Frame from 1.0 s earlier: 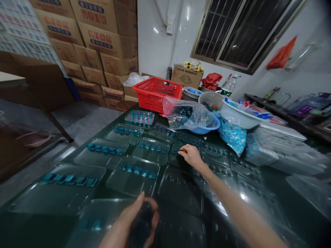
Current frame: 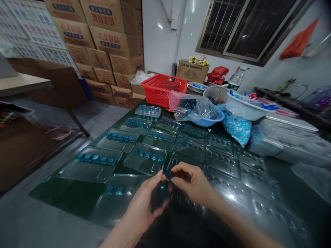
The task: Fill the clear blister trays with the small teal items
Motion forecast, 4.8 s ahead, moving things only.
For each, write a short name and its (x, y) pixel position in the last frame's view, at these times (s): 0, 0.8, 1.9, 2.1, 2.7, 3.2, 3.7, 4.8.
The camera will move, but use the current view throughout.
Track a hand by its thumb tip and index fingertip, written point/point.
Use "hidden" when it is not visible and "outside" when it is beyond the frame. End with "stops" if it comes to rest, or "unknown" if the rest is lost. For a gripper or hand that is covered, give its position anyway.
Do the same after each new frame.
handful of small teal items: (160, 194) (164, 199) (160, 199) (160, 199) (162, 208) hidden hidden hidden
small teal plastic piece: (169, 174) (176, 183) (180, 193) (183, 179) (178, 184) (176, 185) (176, 189) (178, 191)
left hand: (161, 175)/(167, 180) (172, 182)/(171, 184) unknown
right hand: (174, 180)/(171, 178) (179, 185)/(177, 177) (186, 189)/(185, 185) (189, 177)/(188, 174) (184, 183)/(183, 179) (179, 186)/(179, 178) (181, 193)/(180, 184) (185, 189)/(182, 194)

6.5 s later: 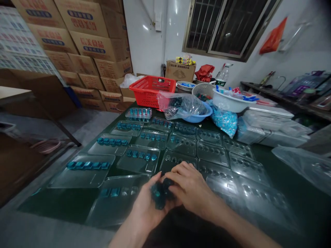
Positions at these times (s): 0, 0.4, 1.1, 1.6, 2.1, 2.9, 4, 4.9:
handful of small teal items: (159, 196) (165, 197) (165, 202) hidden hidden hidden (161, 212) hidden
small teal plastic piece: hidden hidden (176, 185) (177, 189) (179, 190) (177, 187) (169, 196) (182, 132)
left hand: (162, 174)/(168, 177) (165, 174)/(177, 179) (172, 185)/(171, 184) (173, 188)/(175, 198) (177, 190)/(177, 197) (175, 191)/(177, 190) (169, 192)/(169, 198) unknown
right hand: (173, 184)/(166, 182) (180, 188)/(176, 186) (177, 187)/(178, 182) (178, 193)/(178, 188) (178, 195)/(180, 190) (180, 189)/(178, 190) (176, 201)/(170, 194) (181, 134)/(181, 132)

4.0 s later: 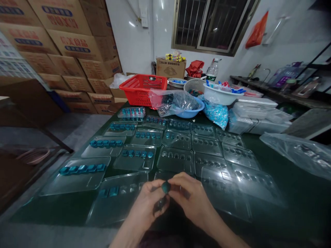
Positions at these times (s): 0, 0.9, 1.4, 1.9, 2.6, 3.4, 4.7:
handful of small teal items: (160, 204) hidden hidden (139, 175) (147, 188) (150, 189) (147, 195)
small teal plastic piece: (166, 187) (176, 128) (168, 119) (169, 120) stops
right hand: (173, 192)/(167, 186) (175, 130)/(176, 128) (170, 120)/(171, 119) (167, 122)/(169, 120) (153, 181)/(151, 181) (159, 181)/(160, 183) (161, 175)/(163, 180)

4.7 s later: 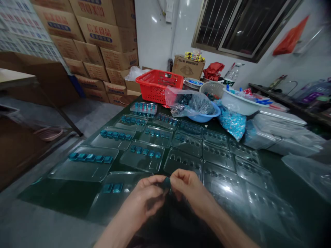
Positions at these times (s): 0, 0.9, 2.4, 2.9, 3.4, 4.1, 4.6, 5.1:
handful of small teal items: (154, 201) (153, 203) (155, 210) (155, 197) (154, 186) (158, 185) hidden hidden
small teal plastic piece: (167, 183) (182, 177) (170, 194) hidden hidden (186, 142) (187, 122) (184, 123)
left hand: (162, 191)/(169, 182) (162, 184)/(166, 179) (164, 186)/(163, 198) unknown
right hand: (171, 182)/(173, 187) (189, 175)/(189, 182) (174, 194)/(174, 203) (228, 162)/(228, 167) (210, 110)/(205, 99) (188, 146)/(187, 143) (187, 122)/(188, 121) (184, 123)/(185, 121)

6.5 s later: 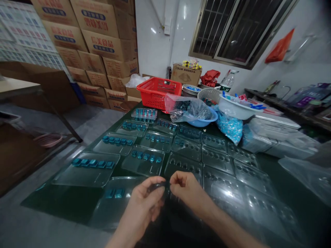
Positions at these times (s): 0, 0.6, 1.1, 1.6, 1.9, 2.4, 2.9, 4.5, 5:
handful of small teal items: (154, 195) (155, 198) (158, 203) (134, 181) (163, 197) (163, 200) (163, 201) hidden (157, 192)
small teal plastic piece: (167, 185) (167, 185) (172, 189) (196, 187) (186, 180) (177, 183) (175, 185) (187, 130) (189, 132)
left hand: (163, 187)/(164, 179) (162, 184)/(162, 179) (171, 191)/(168, 186) (148, 174)/(147, 169) (169, 188)/(171, 176) (172, 189)/(172, 181) (172, 184)/(171, 184) unknown
right hand: (172, 187)/(173, 189) (170, 191)/(170, 189) (175, 196)/(176, 198) (195, 193)/(197, 193) (191, 180)/(190, 185) (182, 178)/(184, 187) (181, 179)/(179, 185) (186, 129)/(188, 127) (167, 189)/(163, 181)

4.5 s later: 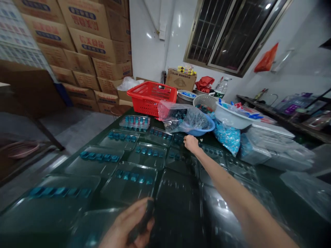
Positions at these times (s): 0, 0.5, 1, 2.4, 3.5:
handful of small teal items: hidden (146, 244) outside outside hidden
small teal plastic piece: hidden (158, 225) (163, 244) (175, 237) (190, 143)
right hand: (184, 140)/(185, 137) (161, 241)/(154, 229) outside (185, 246)/(177, 232) (191, 140)/(192, 139)

